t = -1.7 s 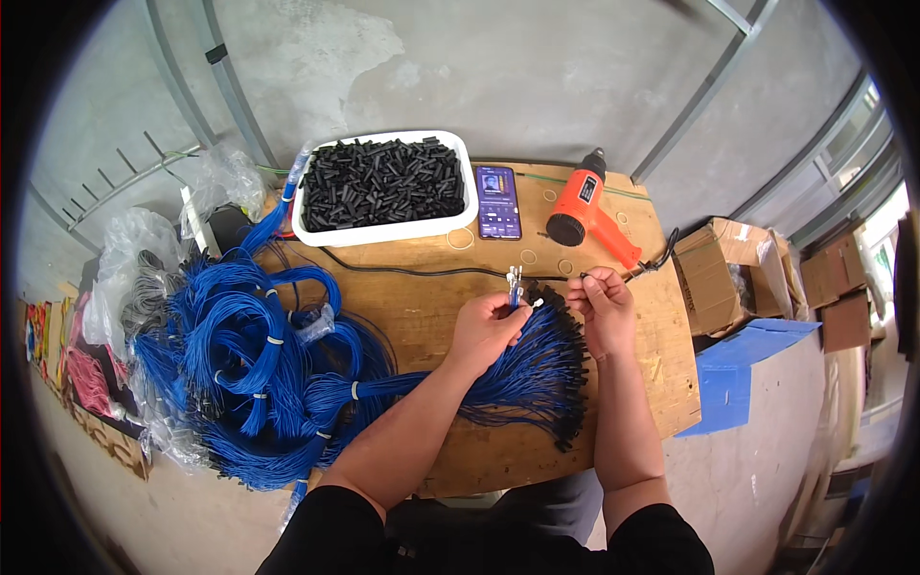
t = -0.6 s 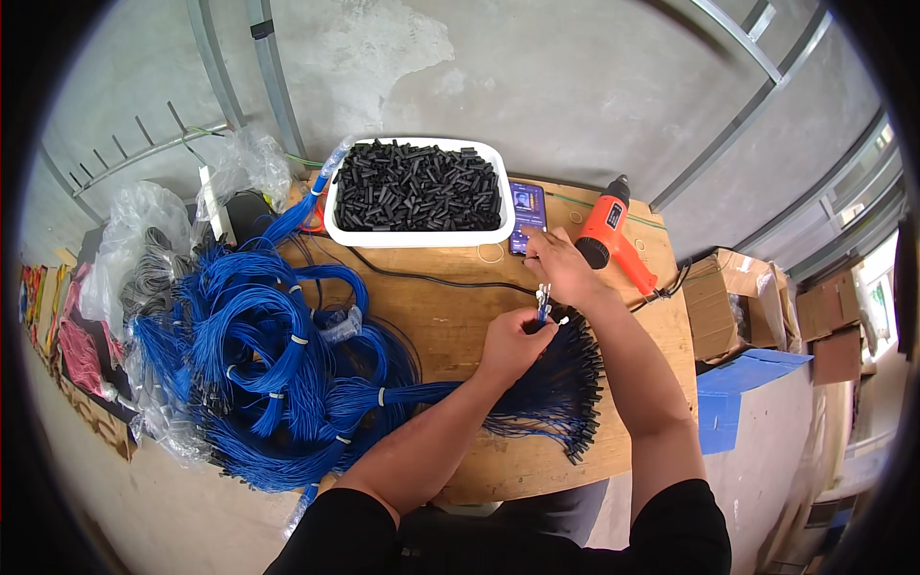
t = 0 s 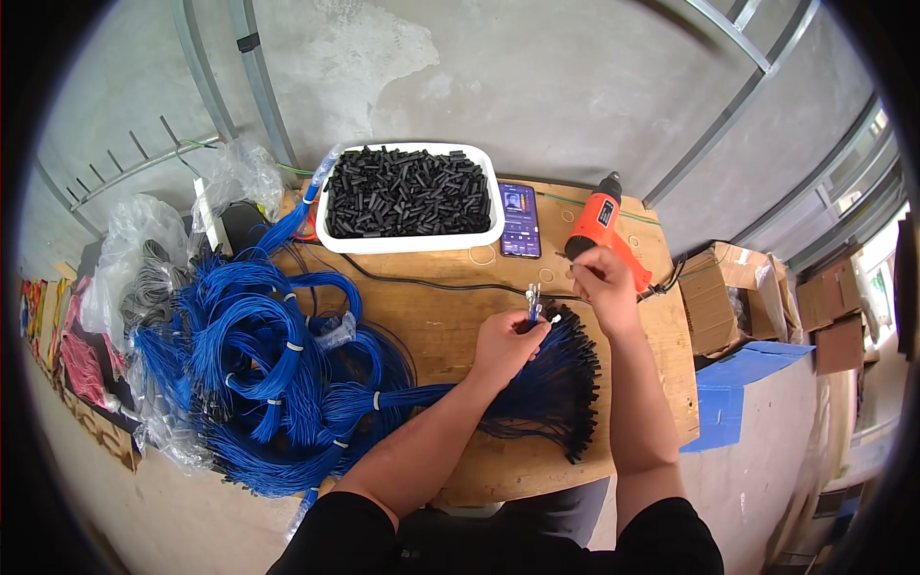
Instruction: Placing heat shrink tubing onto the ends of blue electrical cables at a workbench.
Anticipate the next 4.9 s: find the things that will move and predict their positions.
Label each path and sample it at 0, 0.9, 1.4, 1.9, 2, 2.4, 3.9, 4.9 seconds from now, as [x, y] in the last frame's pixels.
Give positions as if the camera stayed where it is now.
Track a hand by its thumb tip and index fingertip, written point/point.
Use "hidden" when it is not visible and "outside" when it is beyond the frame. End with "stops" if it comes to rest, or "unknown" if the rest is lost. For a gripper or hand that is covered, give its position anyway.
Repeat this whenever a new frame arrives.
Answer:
short black heat shrink tube: [563, 256] [571, 311] [562, 318] [561, 323] [561, 323] [562, 324] [564, 328] hidden
right hand: [575, 269]/[578, 269] [580, 315]/[578, 305] [571, 320]/[566, 310] [570, 321]/[564, 311] [570, 321]/[565, 310] [571, 321]/[566, 310] [576, 317]/[566, 322] [598, 303]/[591, 303]

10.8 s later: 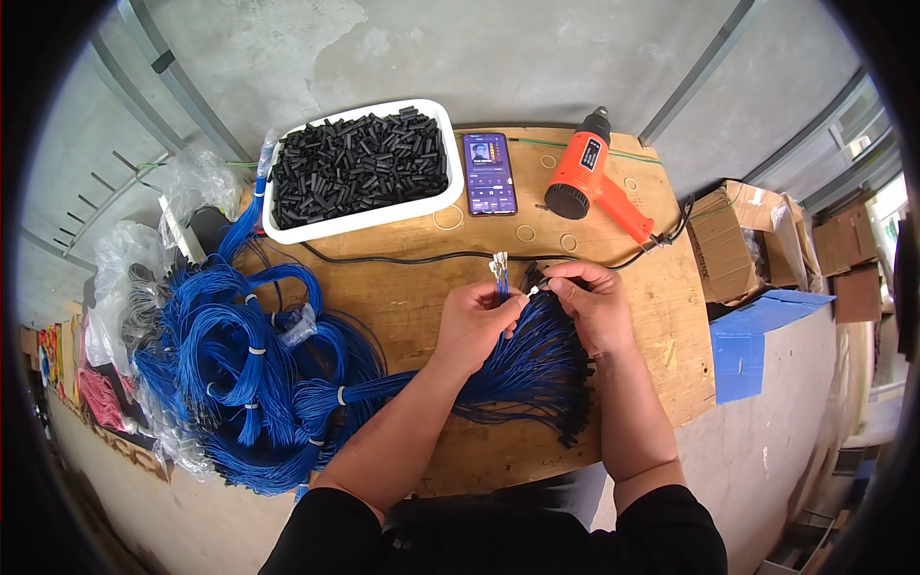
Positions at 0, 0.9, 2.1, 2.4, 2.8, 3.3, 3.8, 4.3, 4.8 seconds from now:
left hand: [523, 297]/[524, 301] [525, 302]/[527, 306] [528, 307]/[527, 310] [528, 306]/[527, 308] [528, 306]/[529, 308] [520, 297]/[523, 287] [536, 312]/[538, 298] [530, 301]/[530, 295] [519, 288]/[520, 291]
right hand: [553, 282]/[549, 271] [555, 285]/[551, 278] [567, 277]/[557, 284] [564, 279]/[555, 285] [560, 281]/[552, 287] [560, 277]/[558, 266] [548, 290]/[545, 268] [550, 286]/[551, 283] [552, 327]/[562, 312]

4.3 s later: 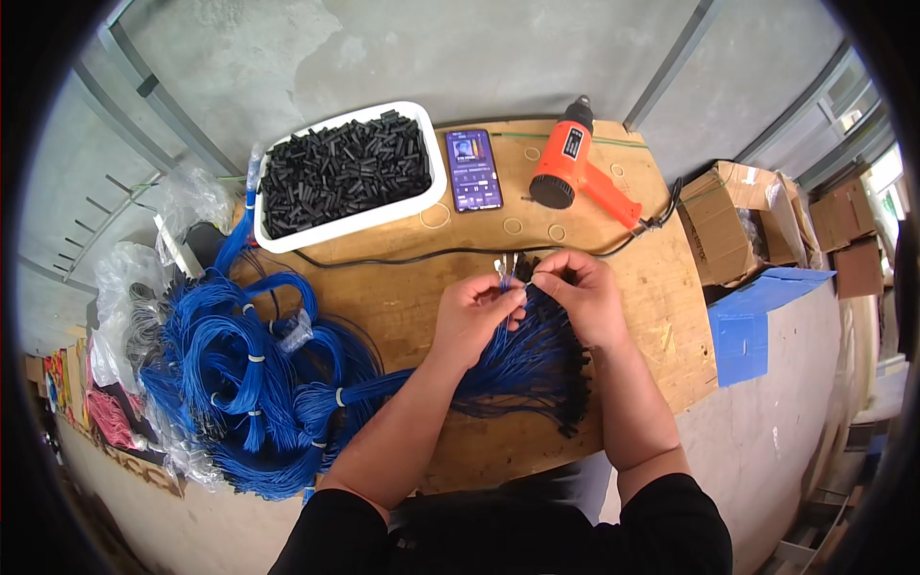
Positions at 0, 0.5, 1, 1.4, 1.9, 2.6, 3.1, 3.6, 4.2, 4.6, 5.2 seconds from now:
right hand: [539, 277]/[540, 274] [545, 318]/[554, 302] [549, 282]/[550, 281] [544, 277]/[540, 264] [545, 279]/[543, 266] [545, 281]/[541, 270] [563, 266]/[555, 263] [560, 270]/[550, 276] [581, 251]/[577, 259] [545, 279]/[539, 262] [555, 270]/[549, 269]

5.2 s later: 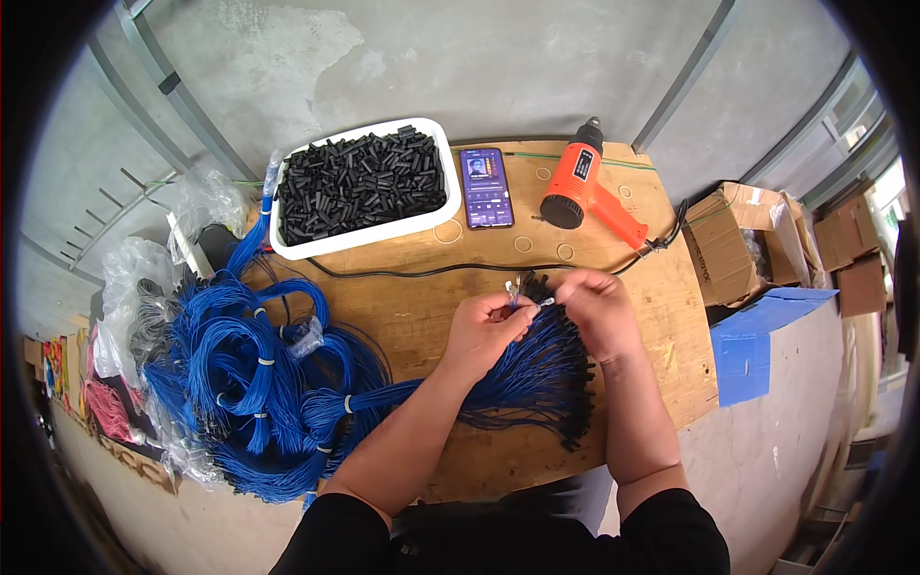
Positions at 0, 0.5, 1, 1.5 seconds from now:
short black heat shrink tube: hidden [586, 261] [585, 260] [557, 283]
right hand: [563, 288]/[557, 286] [595, 266]/[591, 252] [596, 262]/[590, 252] [570, 280]/[564, 272]

